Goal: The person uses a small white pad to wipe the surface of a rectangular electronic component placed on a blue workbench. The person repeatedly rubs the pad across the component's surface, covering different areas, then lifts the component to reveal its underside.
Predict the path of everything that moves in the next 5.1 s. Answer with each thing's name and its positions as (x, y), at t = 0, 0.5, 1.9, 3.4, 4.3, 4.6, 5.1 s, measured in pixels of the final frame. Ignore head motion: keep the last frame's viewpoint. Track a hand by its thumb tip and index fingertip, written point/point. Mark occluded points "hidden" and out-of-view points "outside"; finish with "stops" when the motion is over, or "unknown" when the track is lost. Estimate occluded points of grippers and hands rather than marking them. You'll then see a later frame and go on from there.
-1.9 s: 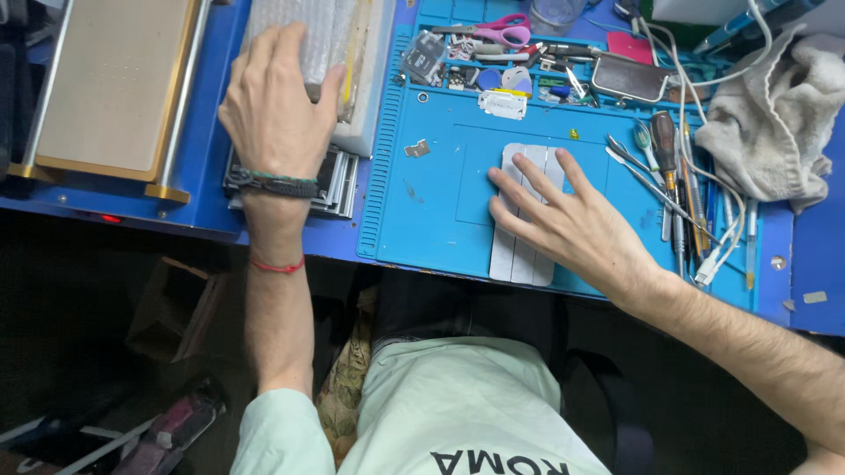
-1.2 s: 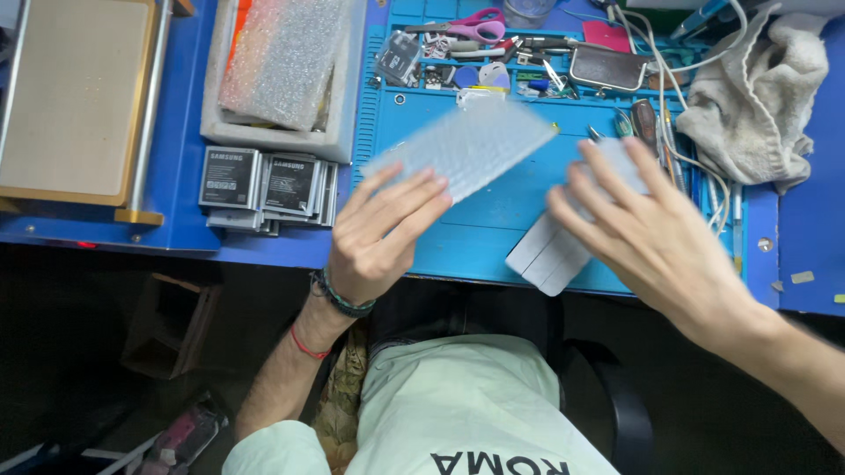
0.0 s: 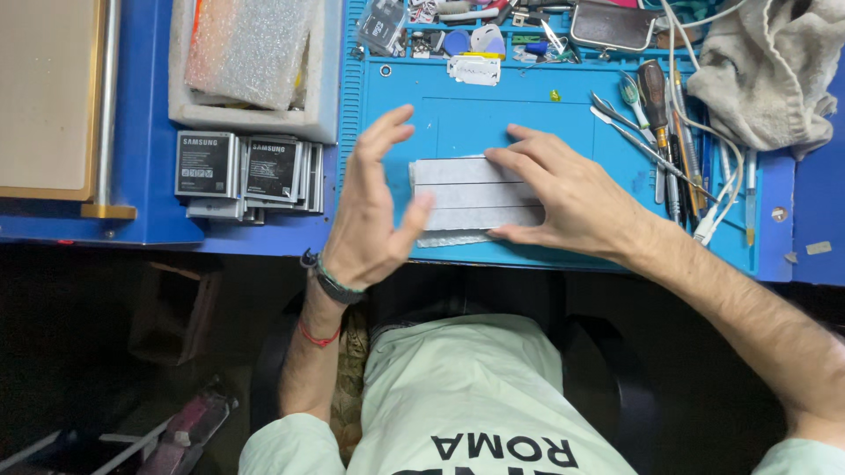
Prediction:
white striped rectangular phone panel: (486, 194) (502, 192) (515, 186) stops
small grey pick-shaped pad: hidden hidden hidden hidden (519, 6) (548, 21) (613, 182)
grey-white towel: (763, 73) (763, 73) (818, 73) (808, 47) stops
left hand: (428, 192)/(410, 131) (481, 257)/(444, 119) (538, 216)/(547, 158) (539, 221)/(518, 147) (542, 222)/(520, 149) (543, 224)/(522, 146) (570, 300)/(576, 213)
right hand: (494, 236)/(490, 155) (513, 256)/(523, 138) (764, 126)/(844, 43) (485, 32)/(503, 17) (504, 22)/(497, 12) (544, 9)/(551, 1) (640, 189)/(619, 179)

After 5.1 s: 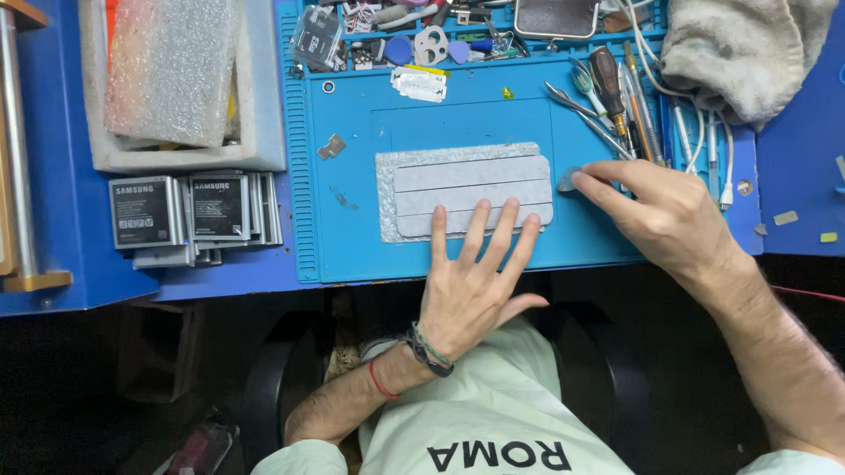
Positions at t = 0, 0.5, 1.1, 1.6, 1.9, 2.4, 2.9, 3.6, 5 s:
small grey pick-shaped pad: (570, 181) (546, 176) (525, 161) (542, 170) (541, 164) (539, 166) (541, 172) (551, 177) (521, 175)
left hand: (544, 303)/(537, 217) (514, 229)/(529, 199) (517, 228)/(530, 201) (517, 230)/(530, 201) (517, 229)/(530, 200) (517, 230)/(531, 200) (516, 227)/(530, 200) (513, 228)/(531, 202) (510, 232)/(526, 209)
right hand: (598, 185)/(576, 178) (571, 182)/(558, 179) (541, 159)/(540, 164) (557, 165)/(555, 171) (551, 157)/(557, 166) (553, 156)/(553, 166) (560, 166)/(555, 174) (574, 172)/(568, 178) (540, 180)/(533, 179)

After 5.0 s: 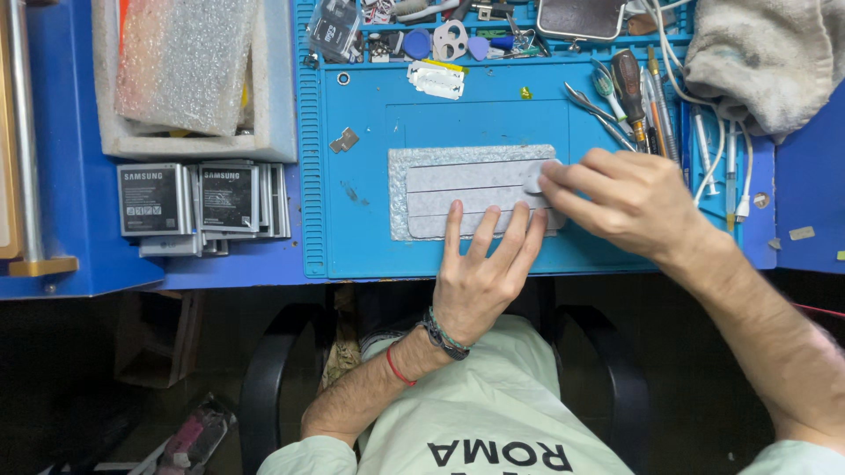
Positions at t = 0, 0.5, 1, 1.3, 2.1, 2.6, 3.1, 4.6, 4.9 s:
small grey pick-shaped pad: (536, 178) (557, 180) (531, 181) (556, 182) (516, 184) (546, 178) (535, 169) (558, 178) (558, 177)
right hand: (555, 185)/(548, 183) (582, 182)/(572, 182) (551, 191)/(541, 185) (580, 186)/(570, 185) (529, 192)/(539, 202) (568, 184)/(558, 182) (559, 174)/(548, 172) (581, 178)/(571, 180) (582, 176)/(570, 180)

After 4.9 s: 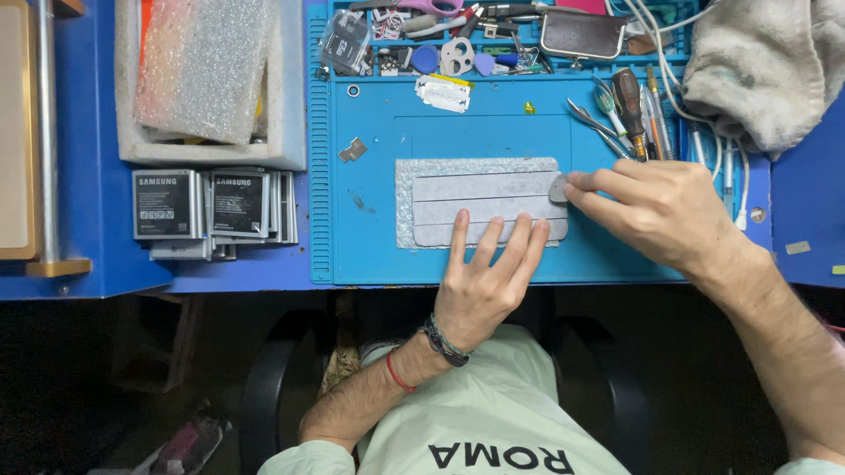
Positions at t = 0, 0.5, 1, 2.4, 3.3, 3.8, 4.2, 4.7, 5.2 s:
small grey pick-shaped pad: (560, 189) (539, 188) (540, 187) (511, 189) (505, 191) (528, 200) (521, 195) (496, 192) (511, 184)
left hand: (525, 245)/(543, 225) (522, 247)/(540, 224) (524, 246)/(542, 225) (525, 264)/(539, 230) (465, 245)/(448, 172) stops
right hand: (583, 188)/(571, 191) (565, 195)/(551, 191) (566, 194)/(552, 190) (533, 204)/(522, 190) (528, 198)/(514, 194) (557, 200)/(541, 200) (534, 204)/(543, 205) (520, 195)/(505, 193) (532, 186)/(520, 185)

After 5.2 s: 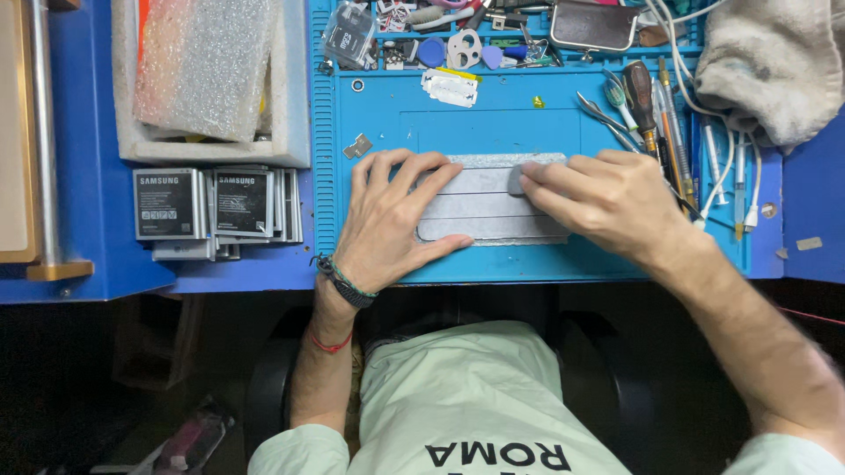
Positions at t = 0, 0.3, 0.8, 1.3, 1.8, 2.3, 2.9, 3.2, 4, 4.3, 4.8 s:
small grey pick-shaped pad: (519, 181) (525, 180) (514, 178) (509, 177) (489, 177) (507, 186) (498, 186) (481, 182) (501, 191) (511, 191) (448, 186)
left hand: (470, 242)/(459, 168) (470, 242)/(459, 168) (471, 241)/(457, 169) (471, 241)/(458, 169) (470, 243)/(457, 167) (469, 241)/(457, 170) (469, 240)/(457, 171) (470, 240)/(458, 171) (472, 242)/(459, 171) (470, 249)/(438, 161) (450, 240)/(428, 160)
right hand: (541, 182)/(528, 182) (553, 180)/(536, 180) (541, 181)/(524, 180) (537, 180)/(521, 176) (516, 178)/(499, 176) (520, 193)/(528, 195) (509, 191)/(519, 197) (499, 192)/(511, 198) (514, 200)/(524, 201) (546, 197)/(523, 193) (470, 188)/(459, 188)

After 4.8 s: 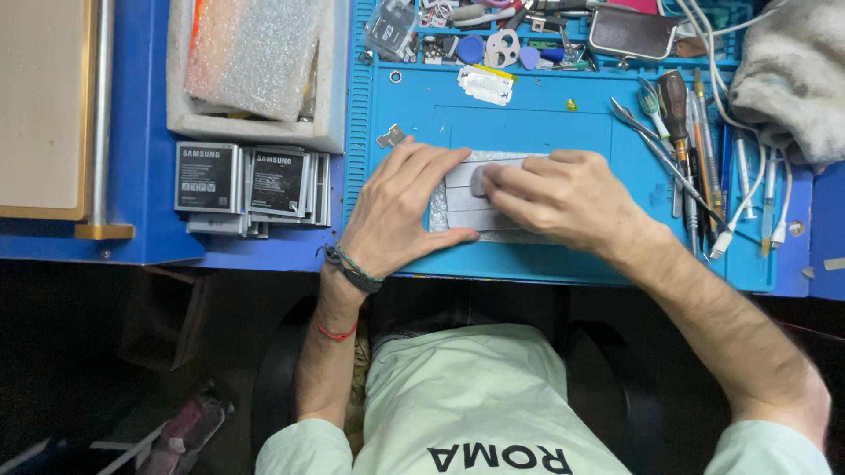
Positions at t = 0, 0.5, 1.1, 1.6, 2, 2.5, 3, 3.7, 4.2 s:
small grey pick-shaped pad: (482, 181) (524, 184) (485, 180) (524, 187) (527, 191) (475, 183) (503, 189) (489, 188) (486, 192)
left hand: (479, 235)/(466, 153) (477, 242)/(450, 129) (479, 241)/(449, 133) (470, 233)/(446, 127) stops
right hand: (504, 184)/(492, 184) (552, 187)/(535, 188) (508, 183)/(497, 184) (546, 190)/(532, 187) (555, 192)/(537, 193) (493, 183)/(489, 188) (526, 192)/(515, 192) (510, 187)/(502, 191) (510, 199)/(505, 199)

